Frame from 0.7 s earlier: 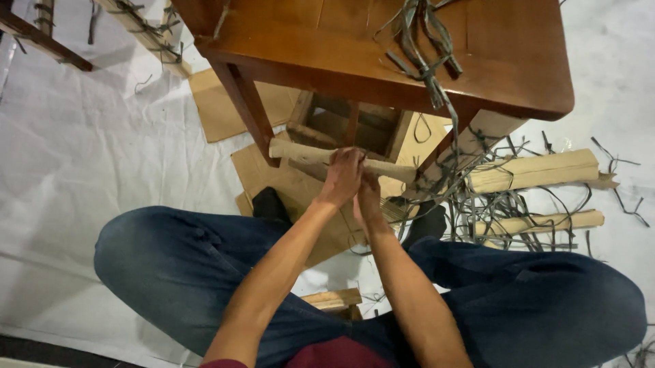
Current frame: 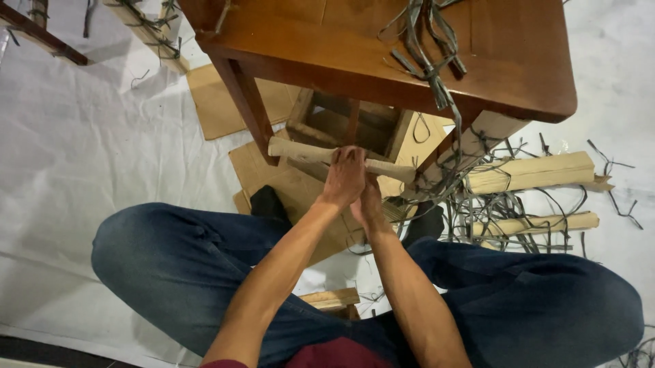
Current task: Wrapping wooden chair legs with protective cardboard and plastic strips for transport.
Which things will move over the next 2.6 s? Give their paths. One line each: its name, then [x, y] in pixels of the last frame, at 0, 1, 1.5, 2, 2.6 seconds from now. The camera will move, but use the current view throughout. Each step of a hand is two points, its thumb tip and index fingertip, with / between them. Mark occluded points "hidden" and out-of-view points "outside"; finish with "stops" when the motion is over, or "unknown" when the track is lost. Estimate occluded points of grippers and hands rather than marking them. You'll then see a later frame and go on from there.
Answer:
left hand: [363, 164]/[362, 155] [358, 161]/[351, 162] [362, 153]/[362, 158] [363, 161]/[358, 161] [353, 172]/[345, 171]
right hand: [362, 169]/[354, 160] [329, 201]/[335, 186] [367, 167]/[371, 159] [380, 153]/[376, 146] [367, 161]/[363, 159]

